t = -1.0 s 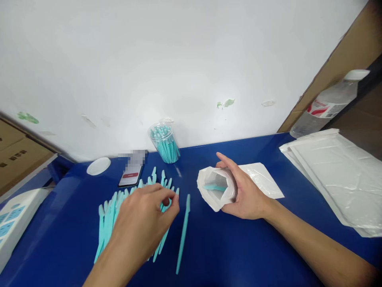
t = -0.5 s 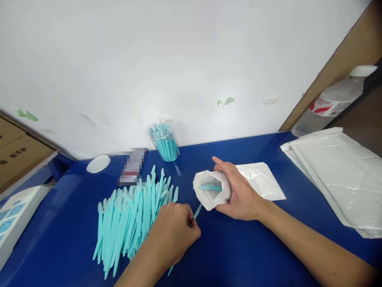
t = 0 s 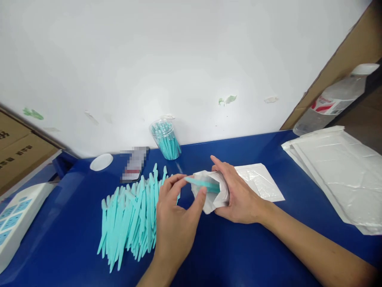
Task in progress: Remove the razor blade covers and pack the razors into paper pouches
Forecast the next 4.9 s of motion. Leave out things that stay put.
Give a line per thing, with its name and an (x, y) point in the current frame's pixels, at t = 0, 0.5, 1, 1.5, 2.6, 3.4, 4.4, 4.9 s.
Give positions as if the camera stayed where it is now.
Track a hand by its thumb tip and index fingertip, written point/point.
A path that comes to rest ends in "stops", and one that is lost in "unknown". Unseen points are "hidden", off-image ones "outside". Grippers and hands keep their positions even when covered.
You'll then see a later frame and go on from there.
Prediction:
white padded pouch: (213, 191) (212, 194) (212, 199) (214, 196) (214, 196) (217, 190) (218, 199) (214, 193)
turquoise eyebrow razor: (203, 184) (206, 193) hidden hidden hidden hidden hidden hidden
turquoise eyebrow razor: (173, 200) (173, 200) (173, 200) (182, 210) (196, 191) hidden hidden hidden
left hand: (192, 183)/(186, 181) (202, 201)/(208, 203) (175, 212)/(171, 213) (179, 211)/(181, 218) (195, 197)/(198, 193) (169, 167)/(161, 174) (156, 199)/(148, 185) (160, 183)/(157, 182)
right hand: (216, 202)/(210, 157) (216, 205)/(206, 162) (220, 209)/(202, 167) (223, 208)/(204, 166) (223, 209)/(210, 159) (224, 202)/(212, 153) (228, 210)/(206, 164) (222, 206)/(205, 163)

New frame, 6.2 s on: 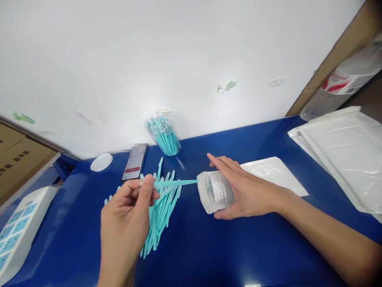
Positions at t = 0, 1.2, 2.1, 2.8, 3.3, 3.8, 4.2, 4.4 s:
turquoise eyebrow razor: (159, 170) (163, 172) (207, 184) hidden hidden hidden hidden hidden
turquoise eyebrow razor: hidden hidden hidden hidden (159, 177) (159, 177) (166, 170) (185, 176)
left hand: (159, 175)/(158, 191) (167, 159)/(163, 156) (193, 182)/(198, 175) (162, 183)/(156, 180) (199, 179)/(200, 175) (167, 167)/(158, 176) (157, 162)/(156, 169) (180, 176)/(178, 179)
right hand: (219, 213)/(207, 155) (226, 205)/(204, 166) (223, 198)/(206, 153) stops

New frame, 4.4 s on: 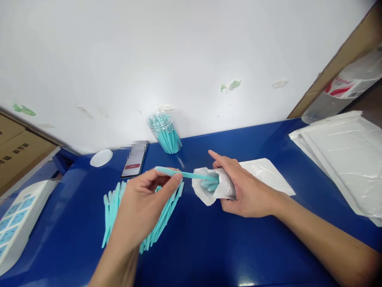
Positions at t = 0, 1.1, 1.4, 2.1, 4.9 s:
white padded pouch: (215, 185) (217, 187) (216, 187) (219, 174) (243, 136)
white padded pouch: (266, 175) (266, 175) (266, 175) (266, 175) (254, 194)
turquoise eyebrow razor: hidden hidden (164, 189) (211, 172) hidden
left hand: (181, 174)/(179, 177) (175, 189)/(172, 194) (172, 184)/(171, 192) (202, 179)/(197, 173) (185, 230)/(185, 217)
right hand: (224, 198)/(209, 152) (225, 198)/(208, 154) (225, 198)/(207, 154) (221, 190)/(222, 131) (291, 210)/(271, 189)

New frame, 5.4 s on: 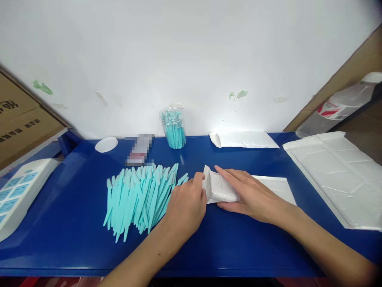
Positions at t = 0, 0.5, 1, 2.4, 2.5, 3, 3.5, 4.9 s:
white padded pouch: (224, 187) (216, 177) (218, 180) (213, 174) (214, 174) (213, 174) (213, 177) (211, 183)
turquoise eyebrow razor: (184, 197) (184, 197) (181, 202) (209, 175) (210, 176) (209, 175) (208, 177) hidden
turquoise eyebrow razor: hidden hidden hidden hidden hidden (111, 198) hidden (104, 192)
left hand: (200, 190)/(204, 183) (183, 196)/(183, 199) (173, 207)/(176, 216) (135, 189)/(117, 179) (137, 194)/(121, 176) (133, 197)/(120, 201) (140, 180)/(128, 187) (110, 192)/(102, 197)
right hand: (220, 203)/(212, 168) (213, 191)/(208, 156) (217, 192)/(211, 157) (216, 185)/(205, 157) (216, 185)/(206, 157) (217, 186)/(206, 156) (215, 191)/(206, 153) (213, 196)/(202, 158)

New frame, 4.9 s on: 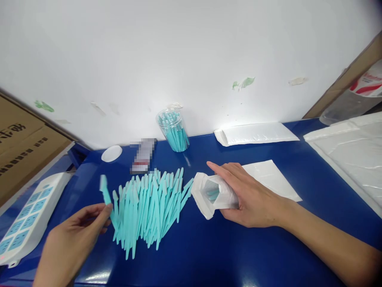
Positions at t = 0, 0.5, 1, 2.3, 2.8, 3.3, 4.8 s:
turquoise eyebrow razor: (109, 205) (215, 191) hidden hidden hidden hidden hidden
turquoise eyebrow razor: hidden (117, 214) (117, 214) (171, 180) (207, 194) hidden hidden
left hand: (115, 204)/(109, 209) (201, 195)/(188, 178) (120, 205)/(113, 208) (181, 187)/(178, 184) (192, 203)/(197, 189) (144, 206)/(136, 210) (170, 198)/(168, 201)
right hand: (223, 205)/(206, 163) (223, 205)/(214, 156) (224, 206)/(211, 159) (223, 205)/(210, 157) (223, 207)/(211, 157) (224, 208)/(211, 157) (225, 206)/(208, 161)

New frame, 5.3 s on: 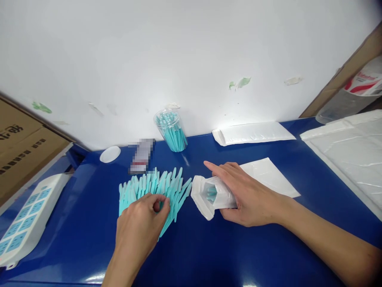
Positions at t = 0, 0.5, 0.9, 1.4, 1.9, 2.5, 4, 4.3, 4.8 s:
turquoise eyebrow razor: hidden hidden hidden hidden hidden hidden (169, 183) (212, 188) hidden
left hand: (166, 199)/(164, 210) (205, 201)/(208, 194) (172, 201)/(171, 201) (159, 196)/(155, 202) (178, 202)/(177, 193) (176, 194)/(177, 197) (184, 189)/(183, 194) (208, 196)/(206, 182) (202, 189)/(203, 186)
right hand: (222, 204)/(203, 163) (225, 205)/(211, 157) (226, 203)/(214, 152) (223, 203)/(207, 159) (227, 202)/(215, 153) (223, 199)/(208, 157) (223, 201)/(208, 157) (223, 201)/(217, 150) (216, 211)/(224, 141)

